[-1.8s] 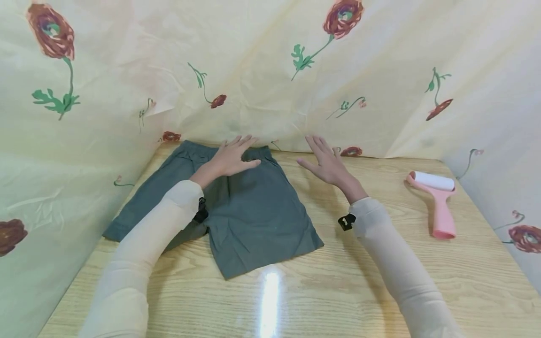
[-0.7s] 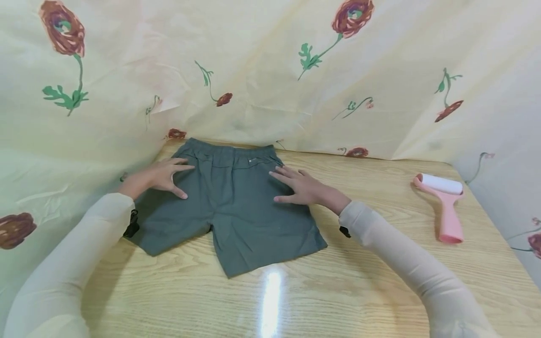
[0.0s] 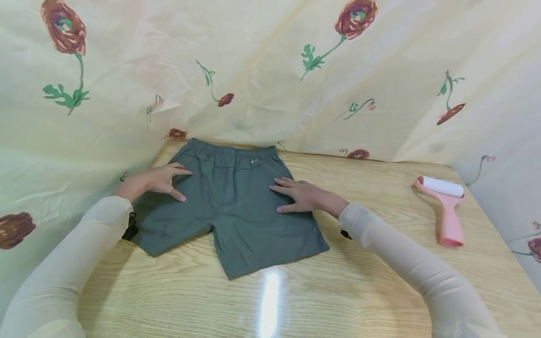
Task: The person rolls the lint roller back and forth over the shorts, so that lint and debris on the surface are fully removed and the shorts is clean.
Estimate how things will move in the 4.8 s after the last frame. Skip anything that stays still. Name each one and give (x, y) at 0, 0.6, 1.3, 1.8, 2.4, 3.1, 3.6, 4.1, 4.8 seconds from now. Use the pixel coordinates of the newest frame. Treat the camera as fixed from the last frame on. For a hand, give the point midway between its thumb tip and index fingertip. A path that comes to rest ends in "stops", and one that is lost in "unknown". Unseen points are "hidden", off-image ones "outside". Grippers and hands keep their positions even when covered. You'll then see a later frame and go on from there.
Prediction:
dark grey-green shorts: (223, 202) (249, 204) (297, 209) (314, 211) stops
left hand: (197, 186) (221, 189) (259, 197) (269, 202) stops
right hand: (282, 198) (308, 202) (357, 207) (374, 209) unknown

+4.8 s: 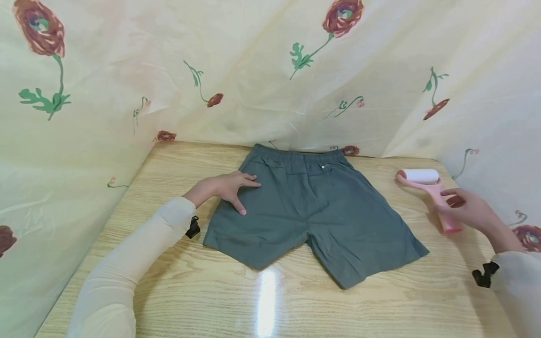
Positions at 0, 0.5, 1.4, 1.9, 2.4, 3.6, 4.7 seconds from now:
pink lint roller: (430, 190) (417, 181) (370, 157) (333, 159) (298, 172) (287, 186) (289, 186)
right hand: (449, 200) (438, 190) (395, 163) (356, 162) (321, 172) (305, 183) (308, 183)

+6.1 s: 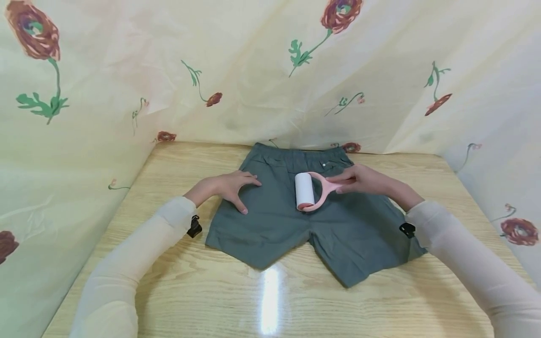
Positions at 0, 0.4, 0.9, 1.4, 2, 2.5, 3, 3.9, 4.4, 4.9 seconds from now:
pink lint roller: (320, 189) (326, 190) (330, 190) (345, 189) (353, 190) (371, 192) (371, 191) (329, 183) (312, 180) (289, 184)
right hand: (341, 186) (349, 187) (352, 188) (367, 189) (376, 188) (394, 190) (394, 190) (351, 181) (333, 178) (309, 179)

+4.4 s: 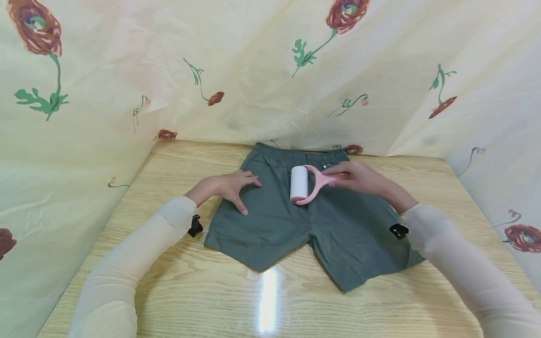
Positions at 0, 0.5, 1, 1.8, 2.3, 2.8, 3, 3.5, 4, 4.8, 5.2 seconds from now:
pink lint roller: (314, 182) (290, 185) (287, 191) (297, 201) (309, 200) (317, 199) (319, 199) (334, 199) (358, 197) (379, 194) (366, 190)
right hand: (335, 180) (311, 181) (306, 187) (319, 198) (331, 198) (341, 198) (345, 200) (359, 200) (383, 196) (404, 193) (390, 190)

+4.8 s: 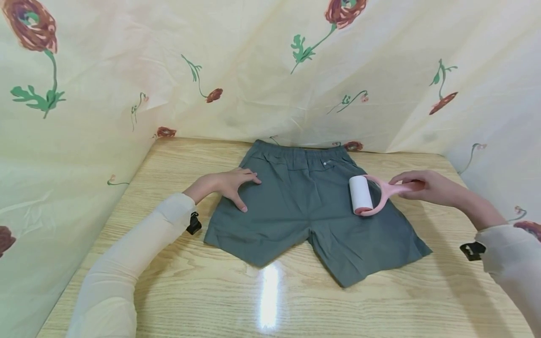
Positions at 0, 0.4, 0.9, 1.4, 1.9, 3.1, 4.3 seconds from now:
pink lint roller: (379, 192) (365, 188) (337, 180) (311, 176) (293, 178) (299, 183) (324, 182)
right hand: (404, 191) (390, 187) (361, 179) (334, 174) (315, 175) (321, 178) (347, 182)

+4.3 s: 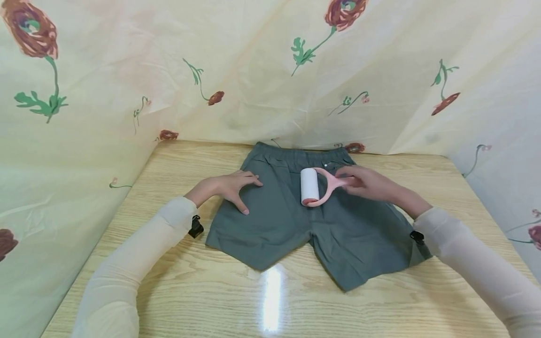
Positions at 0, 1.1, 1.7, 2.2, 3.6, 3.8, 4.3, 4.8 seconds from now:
pink lint roller: (325, 184) (373, 187) (369, 185) (332, 190) (293, 193) (294, 193) (308, 193) (328, 193)
right hand: (349, 184) (397, 186) (393, 184) (356, 187) (316, 190) (318, 190) (332, 191) (351, 192)

